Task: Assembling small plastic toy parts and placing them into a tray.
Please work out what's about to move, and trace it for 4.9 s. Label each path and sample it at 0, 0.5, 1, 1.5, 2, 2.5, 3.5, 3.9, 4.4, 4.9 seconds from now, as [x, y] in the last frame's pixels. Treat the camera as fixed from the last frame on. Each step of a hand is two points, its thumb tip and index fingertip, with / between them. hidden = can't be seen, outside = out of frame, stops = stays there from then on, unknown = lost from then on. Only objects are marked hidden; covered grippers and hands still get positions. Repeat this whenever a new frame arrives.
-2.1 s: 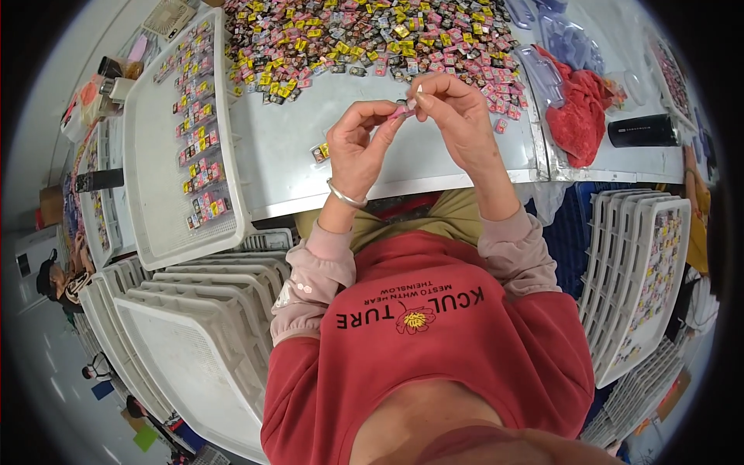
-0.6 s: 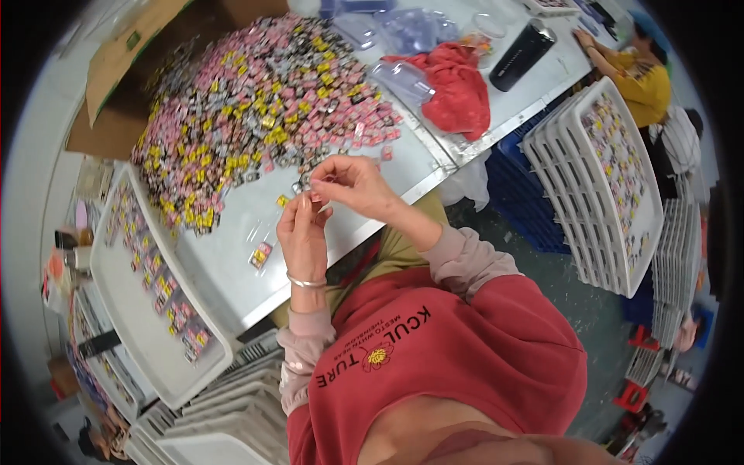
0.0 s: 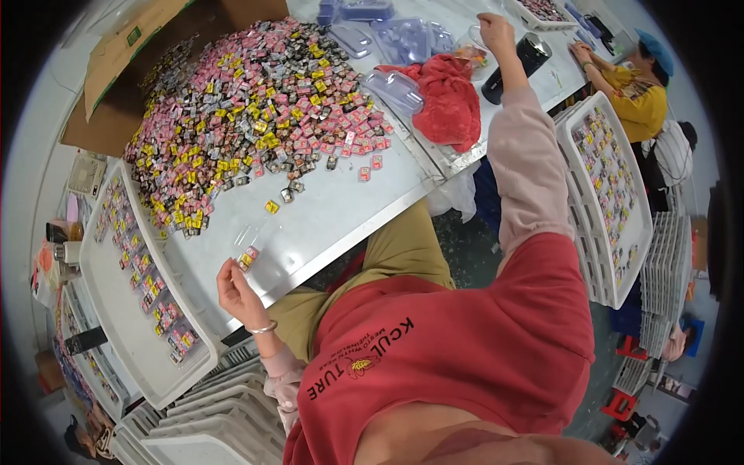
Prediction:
left hand: [236, 265]/[231, 256] [264, 267]/[241, 253] [236, 285]/[212, 277] [255, 267]/[240, 255] [266, 265]/[260, 244] [264, 268]/[237, 257] [246, 275]/[230, 260] stops
right hand: [484, 23]/[481, 21] [326, 143]/[319, 122] [278, 114]/[267, 110] [281, 148]/[276, 141] [268, 153]/[262, 144] [253, 168]/[239, 159] [229, 181]/[220, 177] [221, 176]/[220, 171] outside [422, 13]/[428, 11]

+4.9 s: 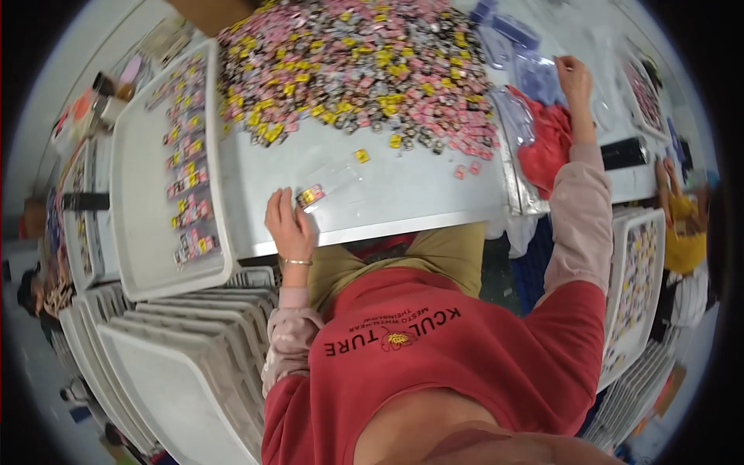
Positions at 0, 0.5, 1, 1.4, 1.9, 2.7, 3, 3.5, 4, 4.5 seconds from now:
small pale blue toy tile: hidden hidden [323, 120] [320, 132] [312, 147] stops
small pale blue toy tile: hidden hidden hidden hidden hidden [332, 135] [321, 183] [318, 194] stops
left hand: [295, 208]/[287, 189] [286, 215]/[277, 195] [286, 215]/[275, 194] [287, 213]/[277, 193] [288, 213]/[281, 194] [289, 212]/[282, 195] [321, 209]/[316, 193] [310, 215]/[313, 197] [288, 233]/[290, 209] [299, 231]/[304, 203]
right hand: [552, 57]/[557, 57] [330, 76]/[321, 73] [327, 127]/[316, 103] [322, 138]/[315, 118] [342, 87]/[328, 78] [341, 138]/[330, 123] [328, 184]/[321, 175] [333, 183]/[324, 180] [370, 171]/[360, 165] [382, 176]/[361, 163]

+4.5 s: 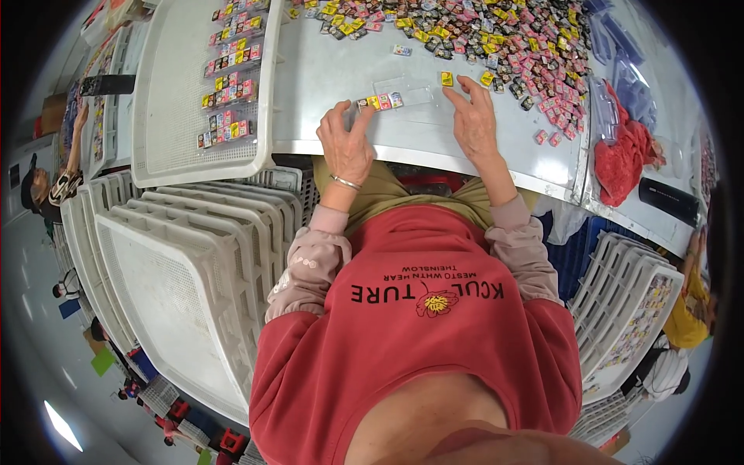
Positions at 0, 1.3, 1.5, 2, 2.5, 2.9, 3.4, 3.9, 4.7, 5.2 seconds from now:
small yellow toy tile: [446, 79] [448, 74] [447, 76] [455, 76] [462, 75] stops
small dark brown toy tile: hidden hidden hidden hidden hidden hidden hidden [410, 83] [402, 99] [402, 99]
left hand: [354, 134]/[371, 106] [385, 118]/[398, 98] [379, 119]/[385, 96] [393, 124]/[398, 106] stops
right hand: [464, 109]/[447, 87] [446, 84]/[450, 71] [447, 84]/[451, 71] [417, 56]/[406, 42] [421, 18]/[415, 13] [417, 6]/[409, 2] [425, 15]/[421, 5] [415, 81]/[405, 71] [460, 58]/[449, 47] [438, 58]/[424, 51]

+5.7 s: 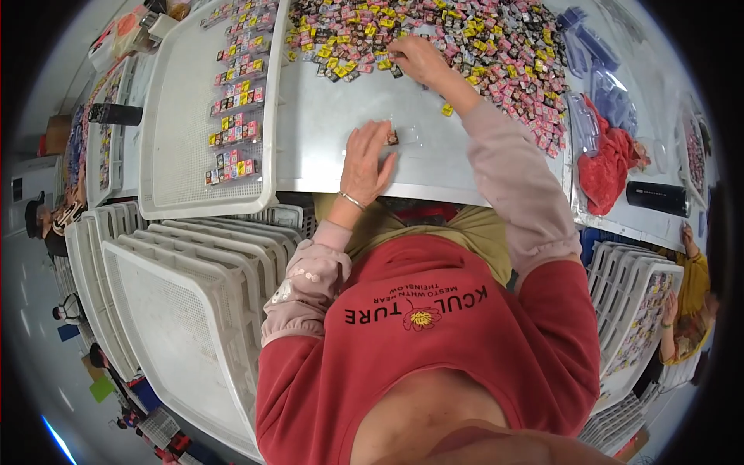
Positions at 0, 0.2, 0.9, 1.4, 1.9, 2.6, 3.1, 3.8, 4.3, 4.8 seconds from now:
small black toy tile: hidden hidden hidden hidden hidden hidden [478, 98] [440, 107] [411, 133] [410, 134]
left hand: [391, 155]/[388, 126] [392, 154]/[371, 122] [395, 151]/[386, 130] [395, 149]/[386, 129] [395, 151]/[380, 126] [369, 143]/[366, 129] [370, 144]/[368, 132] [380, 147]/[377, 132] [398, 158]/[400, 140] [397, 157]/[400, 140]
right hand: [398, 55]/[389, 47] [390, 58]/[385, 47] [408, 137]/[396, 123] [424, 144]/[399, 129] [455, 77]/[447, 67] [445, 55]/[441, 49] [483, 95]/[478, 90] [442, 114]/[447, 101] [413, 140]/[414, 130] [416, 138]/[414, 125]

